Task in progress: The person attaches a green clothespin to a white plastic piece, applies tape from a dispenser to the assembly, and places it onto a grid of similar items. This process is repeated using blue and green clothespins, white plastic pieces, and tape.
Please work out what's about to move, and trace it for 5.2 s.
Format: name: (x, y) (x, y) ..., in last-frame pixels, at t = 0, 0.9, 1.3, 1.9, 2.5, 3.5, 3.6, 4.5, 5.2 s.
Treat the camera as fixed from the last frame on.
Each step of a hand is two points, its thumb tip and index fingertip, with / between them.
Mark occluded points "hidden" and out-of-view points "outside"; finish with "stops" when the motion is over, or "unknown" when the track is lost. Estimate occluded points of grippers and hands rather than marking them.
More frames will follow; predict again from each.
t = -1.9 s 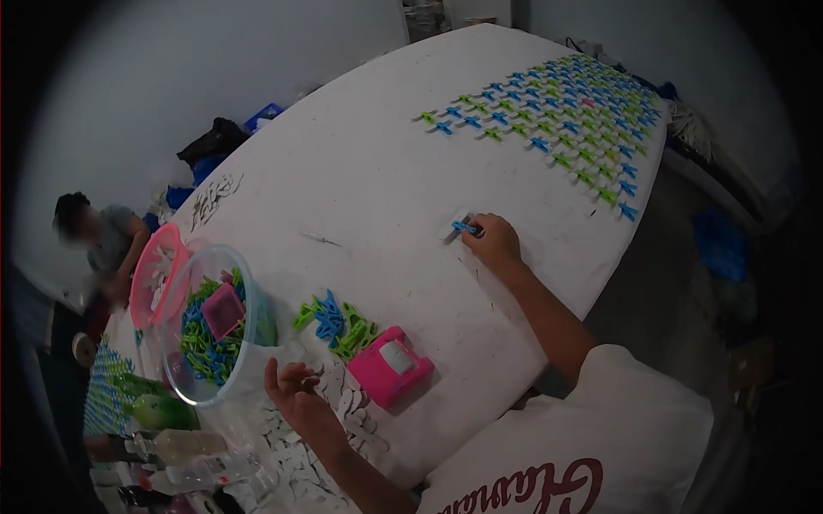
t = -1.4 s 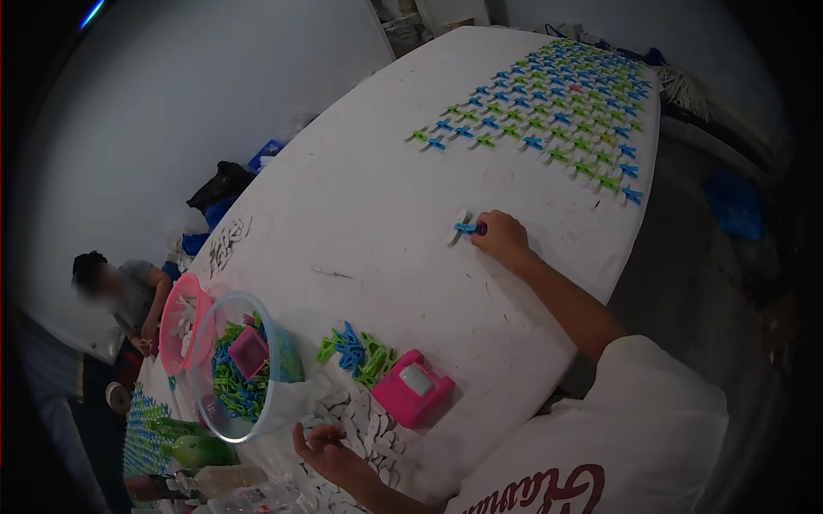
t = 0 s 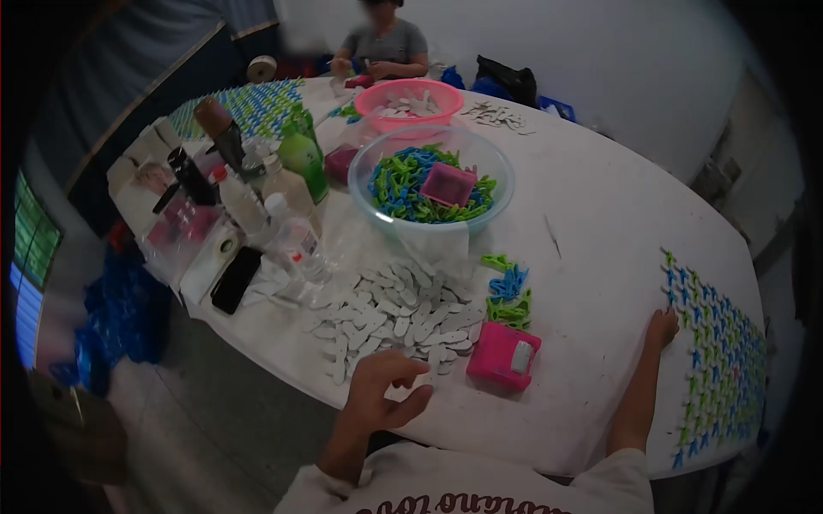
white plastic piece: hidden hidden hidden hidden (455, 314) (530, 338) (528, 339) (520, 355) (523, 343)
left hand: (427, 385)/(425, 370) (447, 376)/(406, 367) (461, 321)/(466, 309) (459, 322)/(465, 304) (462, 320)/(464, 311) (526, 342)/(535, 326) (525, 343)/(534, 329) (504, 353)/(508, 344) (501, 358)/(508, 347)
right hand: (662, 312)/(669, 309) (648, 327)/(653, 324) (573, 424)/(587, 395) (524, 446)/(528, 427) (538, 410)/(534, 399) (528, 355)/(532, 347) (525, 354)/(531, 347) (535, 365)/(530, 356) (522, 348)/(525, 325)

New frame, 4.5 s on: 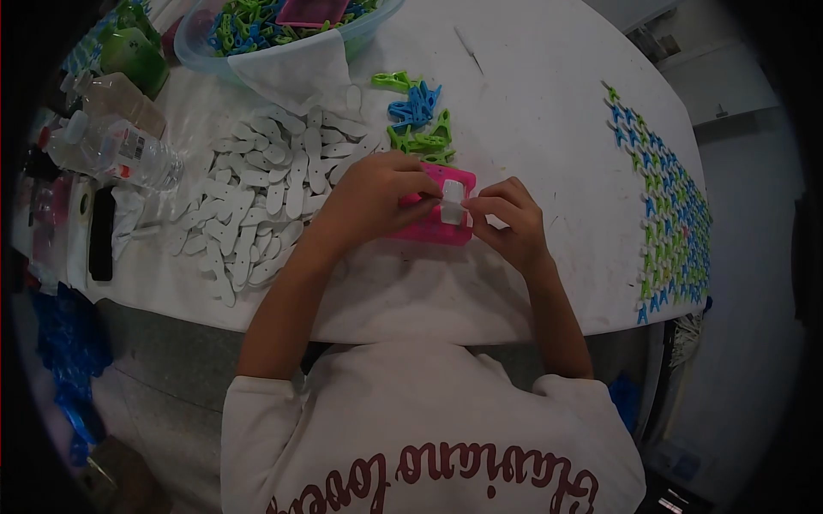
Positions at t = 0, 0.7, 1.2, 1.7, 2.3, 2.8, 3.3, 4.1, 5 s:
white plastic piece: (454, 203) (455, 186) (448, 191) (446, 191) (447, 201) (460, 207) (462, 209) (464, 211) (437, 165)
left hand: (429, 203)/(433, 190) (426, 210)/(433, 193) (428, 211)/(434, 194) (426, 204)/(432, 159) (423, 205)/(447, 160) (433, 214)/(458, 173) (434, 213)/(459, 176) (441, 212)/(471, 173) (450, 207)/(457, 119)
right hand: (476, 214)/(468, 203) (456, 194)/(456, 159) (460, 210)/(452, 163) (461, 211)/(456, 163) (472, 215)/(463, 172) (478, 218)/(475, 175) (481, 218)/(474, 177) (481, 221)/(476, 182) (506, 159)/(526, 87)

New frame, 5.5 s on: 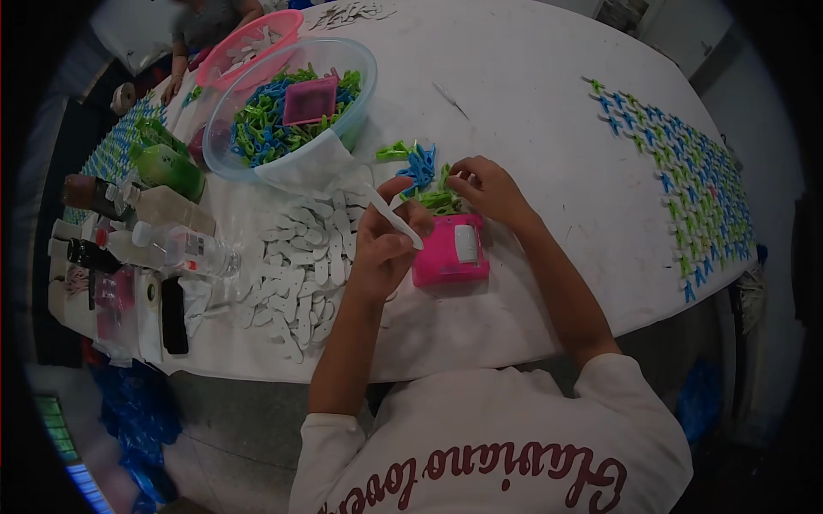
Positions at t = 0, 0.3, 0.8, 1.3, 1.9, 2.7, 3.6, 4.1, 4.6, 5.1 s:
white plastic piece: (393, 218) (410, 226) (416, 226) (419, 229) (444, 250) (445, 252) (436, 240) (463, 231) (624, 166) (627, 171)
green clothespin: (446, 181) (446, 181) (461, 190) (492, 168) (468, 251) (460, 252) (450, 243) (500, 234) (638, 171) (640, 176)
left hand: (401, 246)/(409, 177) (422, 256)/(429, 194) (431, 254)/(433, 208) (427, 251)/(427, 208) (441, 276)/(453, 241) (444, 278)/(451, 235) (446, 247)/(435, 187) (451, 249)/(435, 193) (436, 237)/(434, 215) (415, 224)/(413, 212)
right hand: (453, 181)/(447, 171) (451, 181)/(451, 170) (469, 185)/(461, 176) (499, 182)/(502, 144) (496, 262)/(482, 232) (482, 269)/(477, 237) (472, 264)/(467, 261) (496, 255)/(504, 239) (630, 171)/(634, 173) (633, 178)/(637, 181)

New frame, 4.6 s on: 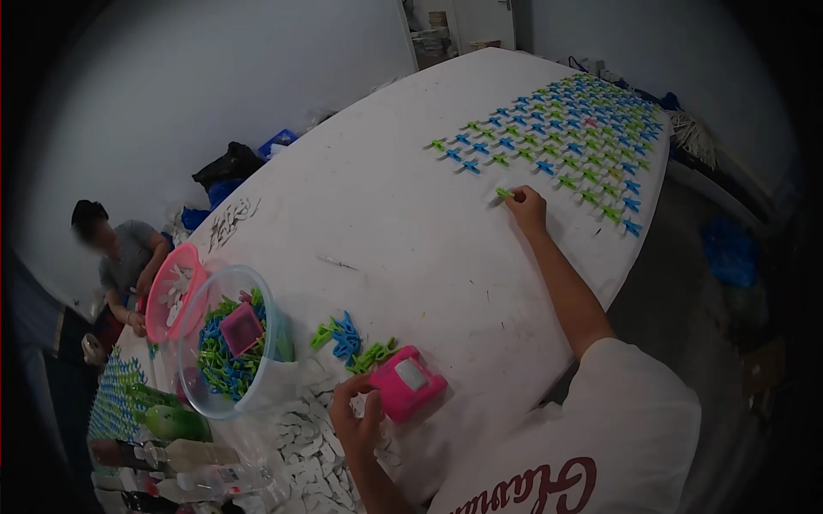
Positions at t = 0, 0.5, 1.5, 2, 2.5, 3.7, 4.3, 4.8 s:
white plastic piece: (498, 197) (503, 198) (517, 173) hidden hidden hidden hidden hidden
green clothespin: (507, 194) (512, 196) (525, 172) hidden hidden hidden hidden hidden
white plastic piece: hidden hidden hidden hidden (351, 394) (397, 348) (389, 380) (391, 383)
pink dispenser: (406, 384) (406, 384) (406, 384) (406, 384) (406, 384) (392, 396) (365, 429) (365, 429)
left hand: (375, 393)/(364, 378) (356, 392)/(350, 384) (346, 390)/(344, 385) (329, 393)/(320, 390) (347, 406)/(340, 400) (404, 410)/(363, 365) (385, 391)/(367, 375) (379, 396)/(374, 393)
right hand: (504, 197)/(510, 193) (512, 198)/(518, 196) (527, 178)/(532, 178) (523, 183)/(531, 181) (441, 266)/(438, 261) (406, 359)/(399, 351) (401, 377)/(394, 371) (411, 373)/(398, 375)

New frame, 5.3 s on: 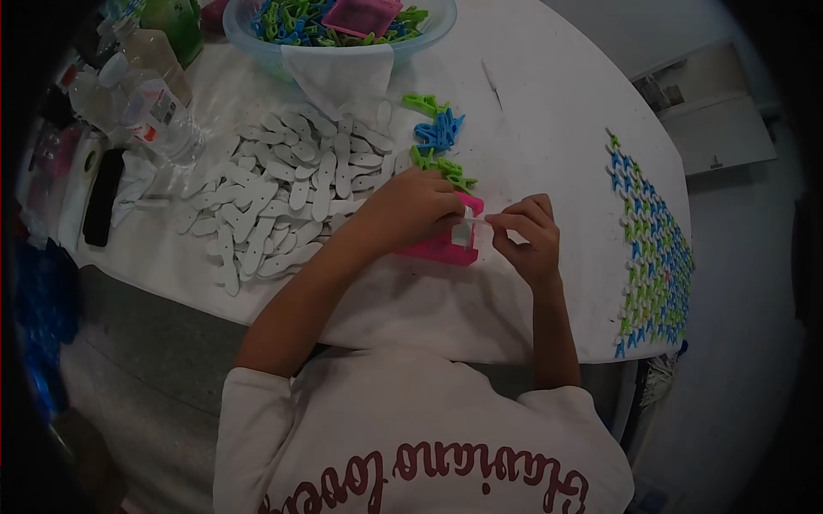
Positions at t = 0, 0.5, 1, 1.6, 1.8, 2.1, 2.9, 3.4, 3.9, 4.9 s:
white plastic piece: (475, 220) (471, 205) (461, 213) (470, 217) (476, 218) (497, 223) (562, 209) (559, 212) (570, 208) (520, 215)
white tissue: (339, 77) (339, 77) (339, 77) (339, 77) (339, 77) (339, 77) (339, 77) (339, 77) (329, 73) (389, 108)
left hand: (450, 223)/(452, 214) (456, 222)/(454, 213) (450, 218)/(456, 184) (446, 224)/(465, 180) (446, 221)/(466, 172) (452, 201)/(459, 164) (379, 197)/(386, 155) (346, 89)/(342, 82) (303, 64)/(300, 58) (378, 93)/(367, 72)
right hand: (496, 227)/(492, 216) (470, 215)/(479, 176) (469, 224)/(473, 186) (483, 229)/(480, 192) (492, 231)/(484, 197) (513, 233)/(496, 205) (555, 226)/(550, 164) (558, 230)/(556, 175) (562, 229)/(560, 178) (520, 251)/(529, 185)

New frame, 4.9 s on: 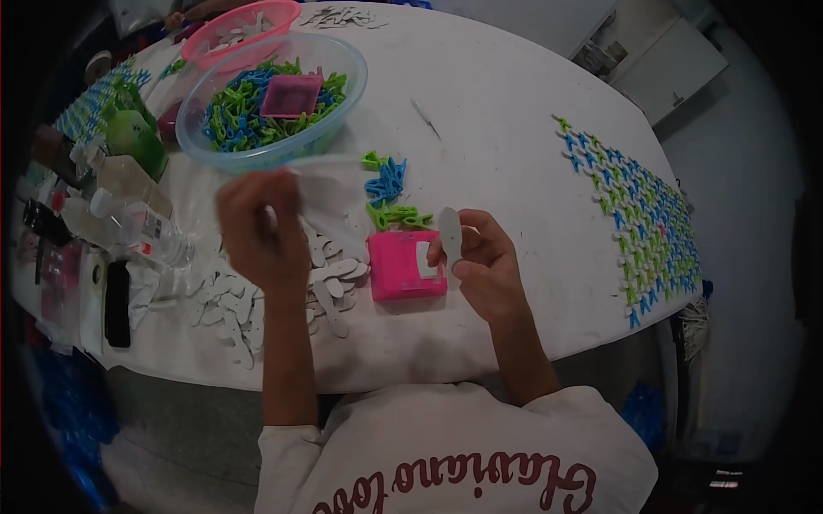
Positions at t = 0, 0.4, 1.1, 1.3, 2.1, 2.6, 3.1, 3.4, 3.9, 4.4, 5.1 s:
white plastic piece: (451, 239) (461, 236) (421, 249) (434, 247) (351, 186) (371, 191) (392, 209) (396, 209) (396, 210) (402, 212) (402, 222)
green clothespin: (417, 220) (417, 220) hidden hidden (438, 207) (447, 190) (419, 223) stops
white tissue: (321, 186) (255, 136) (268, 133) stops
left hand: (299, 185)/(284, 172) (275, 161)/(264, 141) (408, 260)/(394, 179) (407, 261)/(414, 196) (353, 215)/(343, 163) (365, 225)/(364, 178) (384, 235)/(386, 197) (386, 238)/(388, 191) (385, 237)/(386, 188) (390, 241)/(391, 190) (370, 216)/(366, 171)
right hand: (461, 270)/(452, 210) (472, 252)/(469, 220) (435, 262)/(435, 210) (439, 252)/(441, 196) (443, 204)/(447, 199) (448, 202)/(448, 186) (424, 239)/(415, 206) (422, 240)/(415, 208) (420, 239)/(417, 209) (423, 240)/(419, 212) (432, 239)/(422, 221)

